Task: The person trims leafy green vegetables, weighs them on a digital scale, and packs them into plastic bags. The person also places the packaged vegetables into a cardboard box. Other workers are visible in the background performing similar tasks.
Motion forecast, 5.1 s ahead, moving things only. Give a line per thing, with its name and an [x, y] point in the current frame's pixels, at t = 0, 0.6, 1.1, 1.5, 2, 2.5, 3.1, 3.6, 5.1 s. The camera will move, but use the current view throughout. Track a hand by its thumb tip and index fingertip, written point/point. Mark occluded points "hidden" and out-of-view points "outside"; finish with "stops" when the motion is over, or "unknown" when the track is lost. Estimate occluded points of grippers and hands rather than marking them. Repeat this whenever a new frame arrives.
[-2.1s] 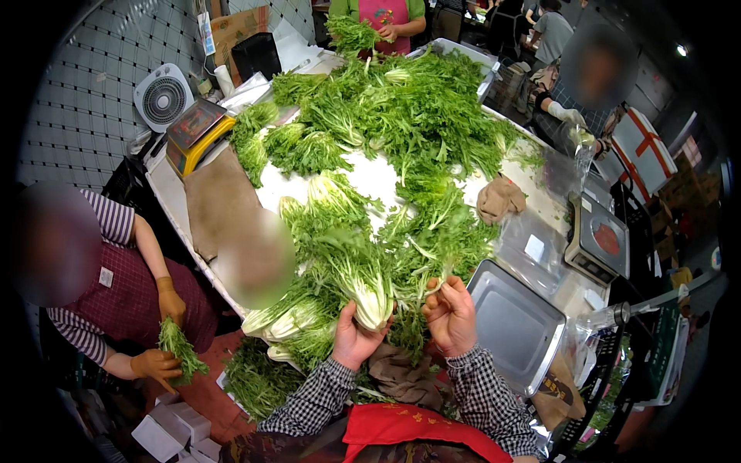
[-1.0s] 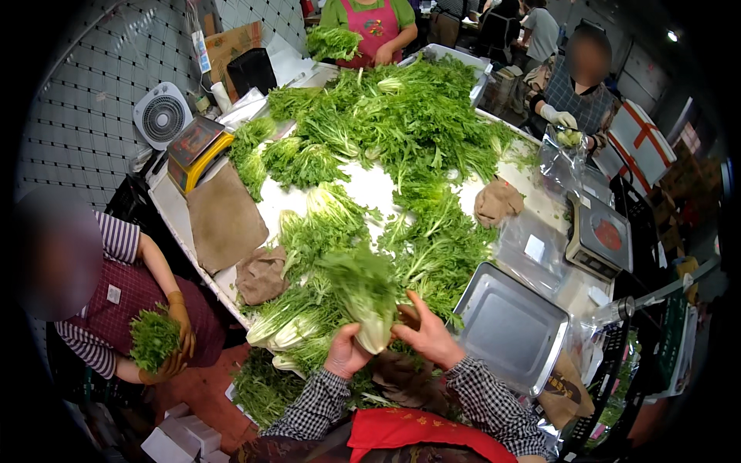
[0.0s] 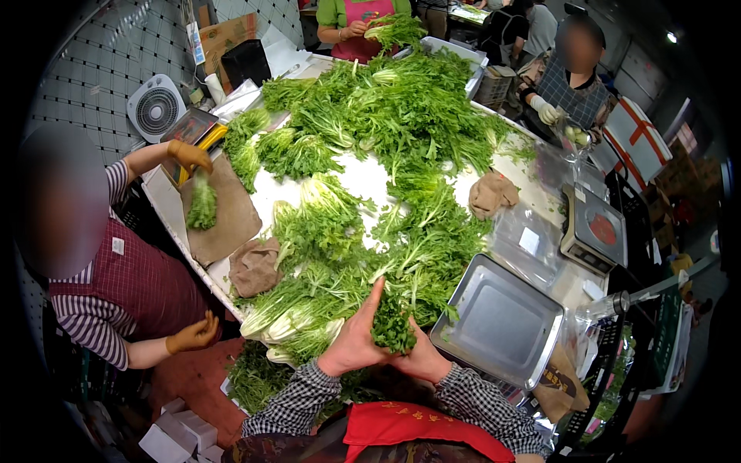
full head of curly endive: [394, 324] [378, 364] [381, 353] [365, 314] [392, 322] [408, 335] [489, 312] [478, 312] [479, 312]
left hand: [401, 348]/[376, 276] [397, 354]/[398, 343] [384, 340]/[381, 332] [335, 285]/[346, 281] [399, 343]/[401, 291] [415, 327]/[417, 302] [402, 346]/[403, 339] [405, 325]/[405, 302] [400, 290]/[399, 272]
right hand: [378, 357]/[388, 312] [383, 330]/[394, 334] [399, 305]/[409, 298] [399, 338]/[410, 308] [410, 339]/[415, 303] [422, 319]/[431, 294] [517, 290]/[528, 276] [487, 306]/[500, 281] [487, 306]/[497, 286]

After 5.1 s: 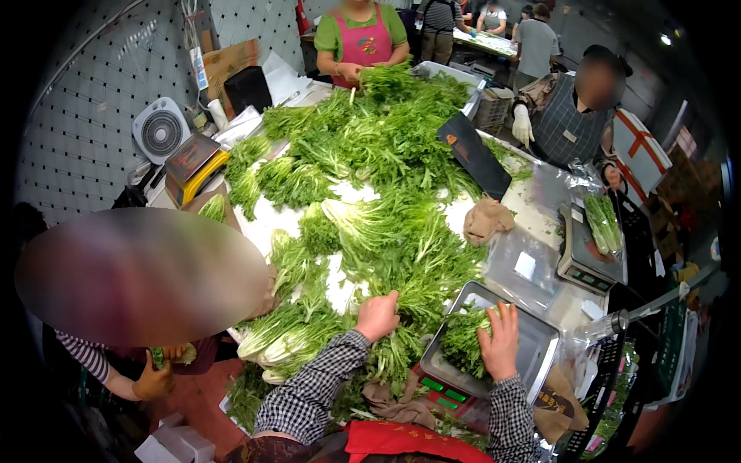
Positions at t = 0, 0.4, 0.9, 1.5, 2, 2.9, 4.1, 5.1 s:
small head of curly endive: hidden hidden hidden hidden [320, 378] [324, 371] [377, 358] [362, 348]
bunch of loose endive leaves: [415, 295] [432, 278] [429, 301] [310, 252] [188, 388] [251, 416] hidden hidden
left hand: [392, 318]/[392, 301] [424, 304]/[426, 259] [419, 313]/[419, 288] [304, 284]/[294, 246] [195, 409]/[180, 386] [321, 370]/[311, 361] [334, 354]/[354, 352] [376, 368]/[382, 360]
right hand: [479, 332]/[489, 312] [475, 334]/[486, 314] [476, 332]/[488, 313] [482, 322]/[490, 306] [490, 317]/[496, 301] [496, 318]/[502, 302] [412, 350]/[410, 345] [384, 366]/[389, 362]

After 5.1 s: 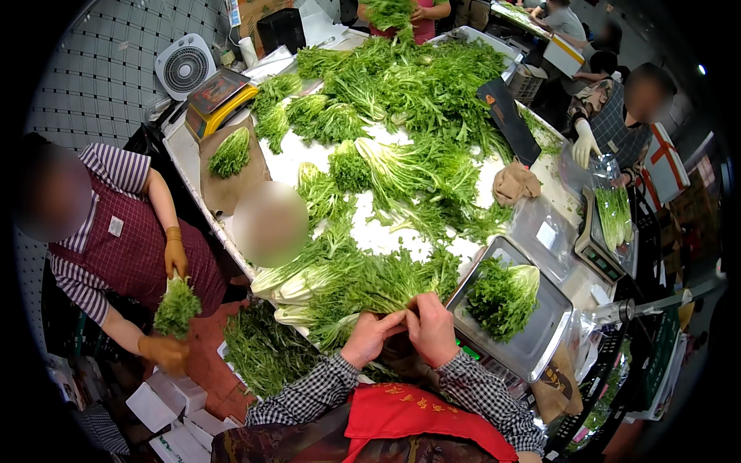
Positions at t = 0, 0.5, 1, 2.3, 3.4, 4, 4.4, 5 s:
small head of curly endive: [388, 289] [366, 280] [377, 278] [377, 292] [375, 285] [377, 283] [388, 281] [380, 286]
left hand: [399, 312]/[405, 306] [370, 292]/[384, 290] [377, 303]/[384, 297] [362, 316]/[387, 303] [355, 295]/[375, 287] [366, 302]/[391, 289] [390, 308]/[396, 296] [376, 309]/[391, 303]
right hand: [409, 310]/[414, 307] [417, 333]/[418, 333] [404, 308]/[409, 300] [409, 306]/[412, 302] [395, 318]/[397, 317] [393, 319]/[392, 307] [401, 320]/[410, 302] [398, 323]/[404, 313]

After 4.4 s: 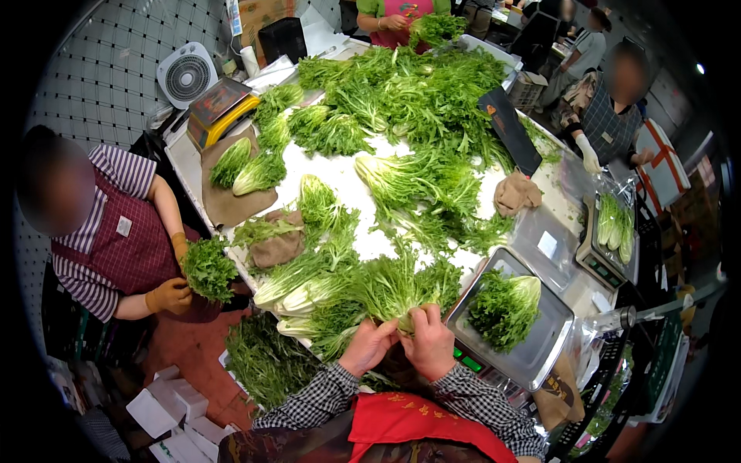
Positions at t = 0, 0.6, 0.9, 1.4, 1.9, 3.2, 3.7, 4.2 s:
small head of curly endive: [390, 294] [382, 300] [382, 307] [376, 304] [361, 288] [366, 286] [369, 291] [399, 299]
left hand: [392, 321]/[399, 308] [378, 321]/[393, 315] [380, 324]/[398, 320] [371, 315]/[390, 313] [361, 296]/[378, 296] [360, 299]/[385, 295] [374, 314]/[385, 301] [404, 335]/[405, 317]
right hand: [403, 332]/[412, 315] [400, 336]/[406, 326] [417, 314]/[423, 306] [423, 307]/[428, 305] [428, 363]/[429, 356] [420, 347]/[419, 340] [400, 334]/[406, 306] [409, 334]/[419, 307]

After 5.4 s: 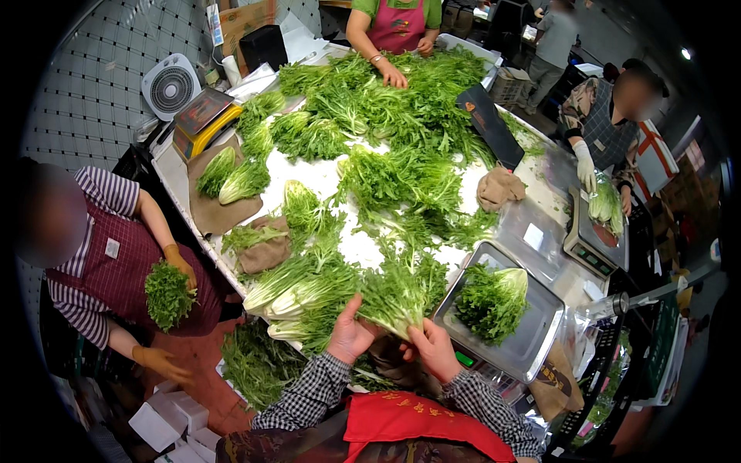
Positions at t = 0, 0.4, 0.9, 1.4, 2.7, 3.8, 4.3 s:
small head of curly endive: [396, 301] [448, 326] [495, 286] [493, 287] [387, 309] [384, 324] [382, 327]
left hand: [360, 297]/[376, 290] [408, 340]/[414, 322] [405, 331]/[415, 333] [400, 332]/[409, 335] [377, 327]/[397, 317] [384, 350]/[382, 327] [384, 348]/[387, 330]
right hand: [409, 331]/[406, 331] [491, 332]/[500, 316] [528, 263]/[527, 260] [525, 264]/[523, 261] [401, 350]/[410, 339] [415, 316]/[414, 300] [406, 319]/[409, 314]

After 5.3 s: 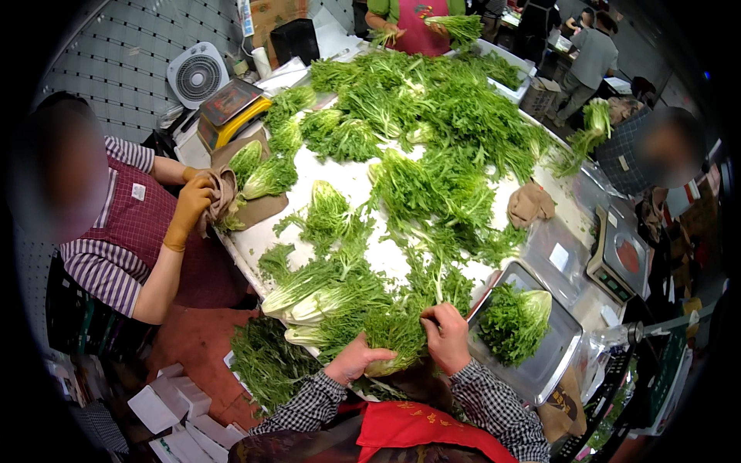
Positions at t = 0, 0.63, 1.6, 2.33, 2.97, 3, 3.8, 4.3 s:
small head of curly endive: [394, 339] [379, 330] [375, 326] hidden hidden hidden hidden hidden
large long-leaved head of curly endive: [404, 185] [404, 185] [405, 178] [429, 267] [433, 264] [435, 244] [403, 269] [421, 254]
left hand: [394, 353]/[392, 332] [376, 322]/[367, 297] [401, 197]/[384, 185] [402, 287]/[404, 271] [379, 270]/[376, 242] [383, 276]/[381, 254] [406, 305]/[417, 301] [415, 292]/[427, 293]
right hand: [426, 320]/[427, 317] [411, 340]/[410, 335] [407, 350]/[405, 348] [458, 312]/[465, 292] [481, 281]/[481, 276] [481, 281]/[480, 276] [428, 322]/[432, 321] [433, 316]/[433, 304]

